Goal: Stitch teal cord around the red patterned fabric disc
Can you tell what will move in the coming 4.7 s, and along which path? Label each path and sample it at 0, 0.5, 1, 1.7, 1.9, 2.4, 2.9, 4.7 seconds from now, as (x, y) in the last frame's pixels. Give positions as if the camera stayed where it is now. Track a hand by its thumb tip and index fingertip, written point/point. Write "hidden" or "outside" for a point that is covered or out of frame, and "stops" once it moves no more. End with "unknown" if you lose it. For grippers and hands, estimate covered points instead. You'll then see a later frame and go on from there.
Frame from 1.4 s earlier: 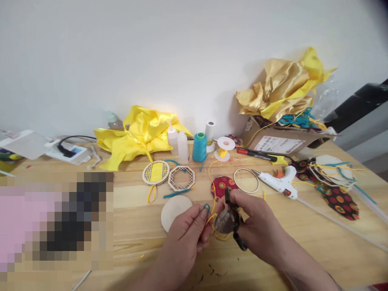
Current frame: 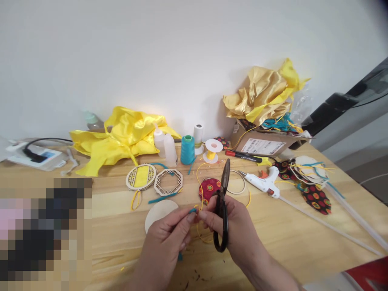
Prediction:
black scissors: (222, 204) (220, 205) (217, 207) (216, 209) (216, 210) (215, 210) (219, 208) (202, 248)
teal cord: (192, 213) (192, 214) (192, 214) (192, 216) (187, 211) (186, 209) (196, 219) (172, 210)
yellow cord: (200, 213) (199, 213) (199, 214) (199, 218) (194, 220) (195, 218) (203, 226) (190, 210)
left hand: (196, 214)/(201, 211) (196, 215)/(202, 211) (199, 215)/(205, 214) (200, 215)/(200, 221) (195, 210)/(197, 218) (194, 209)/(193, 219) (203, 220)/(205, 230) (181, 205)/(182, 204)
right hand: (197, 212)/(209, 212) (195, 216)/(209, 212) (193, 217)/(203, 218) (194, 223)/(205, 222) (194, 225)/(203, 223) (196, 221)/(207, 218) (200, 217)/(211, 214) (212, 228)/outside

